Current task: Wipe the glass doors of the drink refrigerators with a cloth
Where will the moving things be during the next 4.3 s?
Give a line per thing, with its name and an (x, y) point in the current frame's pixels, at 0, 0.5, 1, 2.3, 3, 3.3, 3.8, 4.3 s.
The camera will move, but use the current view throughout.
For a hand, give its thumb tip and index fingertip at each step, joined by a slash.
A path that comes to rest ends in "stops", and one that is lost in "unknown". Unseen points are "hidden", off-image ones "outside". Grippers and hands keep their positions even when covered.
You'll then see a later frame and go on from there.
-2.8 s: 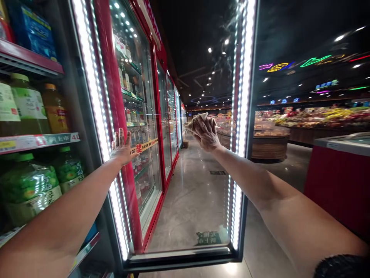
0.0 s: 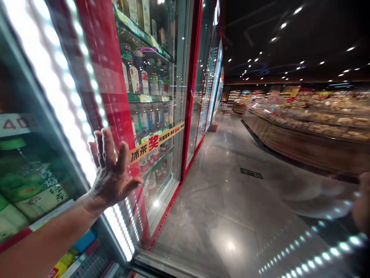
left hand: (148, 177)/(124, 144) (153, 187)/(116, 138) (205, 176)/(131, 120) (226, 155)/(207, 85) (195, 162)/(200, 114) (187, 159)/(200, 112) (182, 168)/(193, 123) (172, 176)/(188, 136)

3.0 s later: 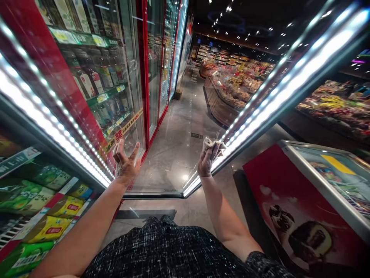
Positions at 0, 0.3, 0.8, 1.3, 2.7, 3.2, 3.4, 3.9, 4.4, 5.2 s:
beige cleaning cloth: (213, 147) (206, 149) (197, 150) (189, 150) (161, 153) (148, 150) (148, 144) (140, 142) (128, 142) (118, 141)
left hand: (139, 158)/(139, 143) (137, 158)/(139, 144) (136, 159)/(138, 145) (133, 162)/(137, 148) (122, 157)/(120, 146) (115, 159)/(118, 148) (113, 162)/(115, 150) (110, 166)/(112, 152) (108, 170)/(113, 156) (110, 166)/(94, 152)
right hand: (203, 153)/(212, 144) (197, 155)/(204, 146) (187, 156)/(193, 145) (181, 155)/(184, 145) (155, 159)/(151, 151) (147, 157)/(138, 151) (145, 153)/(133, 147) (138, 153)/(126, 144) (127, 152)/(112, 144) (117, 151)/(99, 145)

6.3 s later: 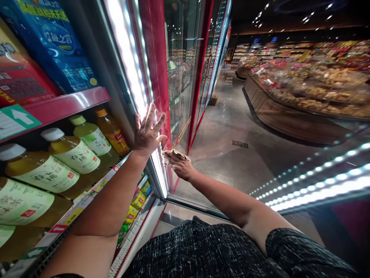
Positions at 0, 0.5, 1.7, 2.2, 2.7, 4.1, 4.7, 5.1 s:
beige cleaning cloth: (176, 157) (170, 151) (186, 150) (202, 157) (211, 155) (257, 164) (280, 166) (300, 164)
left hand: (165, 136)/(166, 114) (165, 136)/(165, 114) (166, 133)/(166, 110) (186, 135)/(165, 110) (188, 134)/(178, 110) (206, 145)/(203, 130) (208, 144)/(204, 128) (210, 144)/(202, 128)
right hand: (169, 163)/(161, 158) (164, 158)/(156, 152) (181, 156)/(170, 149) (195, 162)/(187, 155) (206, 162)/(199, 153) (244, 168)/(241, 159) (262, 170)/(263, 160) (277, 169)/(280, 158)

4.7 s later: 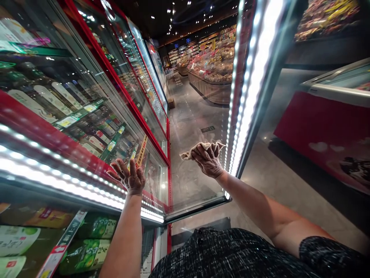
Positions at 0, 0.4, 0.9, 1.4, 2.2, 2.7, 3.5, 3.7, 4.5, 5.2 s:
beige cleaning cloth: (203, 151) (214, 143) (221, 130) (236, 119) (221, 133) (222, 138) (235, 134) (233, 135) (228, 141) (229, 130)
left hand: (140, 168)/(131, 157) (142, 167)/(130, 156) (148, 164)/(128, 156) (160, 159)/(147, 149) (160, 161)/(147, 152) (161, 162)/(149, 150) (162, 166)/(150, 155) (162, 166)/(149, 155) (163, 164)/(149, 153) (163, 163)/(148, 150)
right hand: (196, 161)/(190, 155) (205, 154)/(201, 145) (217, 142)/(213, 130) (229, 133)/(227, 120) (216, 145)/(213, 135) (233, 150)/(230, 138) (229, 148)/(230, 136) (221, 146)/(225, 134) (215, 149)/(230, 133) (213, 145)/(228, 128)

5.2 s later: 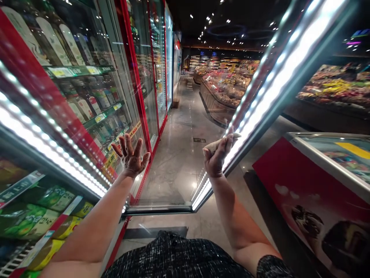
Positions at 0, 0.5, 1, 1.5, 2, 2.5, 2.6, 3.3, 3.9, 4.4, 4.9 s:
beige cleaning cloth: (220, 144) (205, 144) (194, 149) (204, 151) (199, 151) (189, 150) (181, 154) (174, 153) (162, 146) (151, 151) (139, 154)
left hand: (148, 152)/(138, 134) (148, 153)/(139, 135) (146, 153)/(142, 138) (146, 153)/(144, 141) (147, 155)/(143, 140) (147, 158)/(142, 141) (146, 158)/(141, 142) (130, 169)/(119, 151) (131, 168)/(122, 151) (132, 167)/(126, 152) (131, 168)/(123, 151)
right hand: (200, 153)/(220, 142) (190, 154)/(203, 141) (182, 158)/(193, 144) (186, 156)/(198, 142) (183, 156)/(193, 145) (175, 157)/(182, 146) (171, 160)/(173, 150) (164, 159)/(162, 148) (152, 156)/(147, 146) (144, 162)/(134, 154) (137, 163)/(123, 157)

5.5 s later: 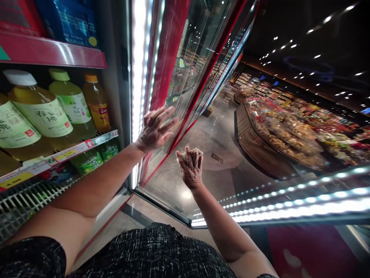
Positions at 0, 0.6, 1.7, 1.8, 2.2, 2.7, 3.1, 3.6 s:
beige cleaning cloth: (190, 157) (177, 152) (156, 138) (149, 142) (146, 133) (144, 130) (155, 134) (167, 135)
left hand: (171, 135)/(178, 121) (169, 129)/(186, 95) (162, 112)/(182, 97) (162, 111)/(182, 97) (158, 104)/(181, 100) (156, 105)/(180, 99) (158, 105)/(181, 100) (167, 115)/(184, 95)
right hand: (183, 164)/(176, 154) (174, 161)/(166, 150) (151, 148)/(143, 138) (147, 150)/(140, 141) (144, 144)/(136, 134) (140, 141)/(135, 135) (155, 144)/(147, 136) (167, 147)/(158, 138)

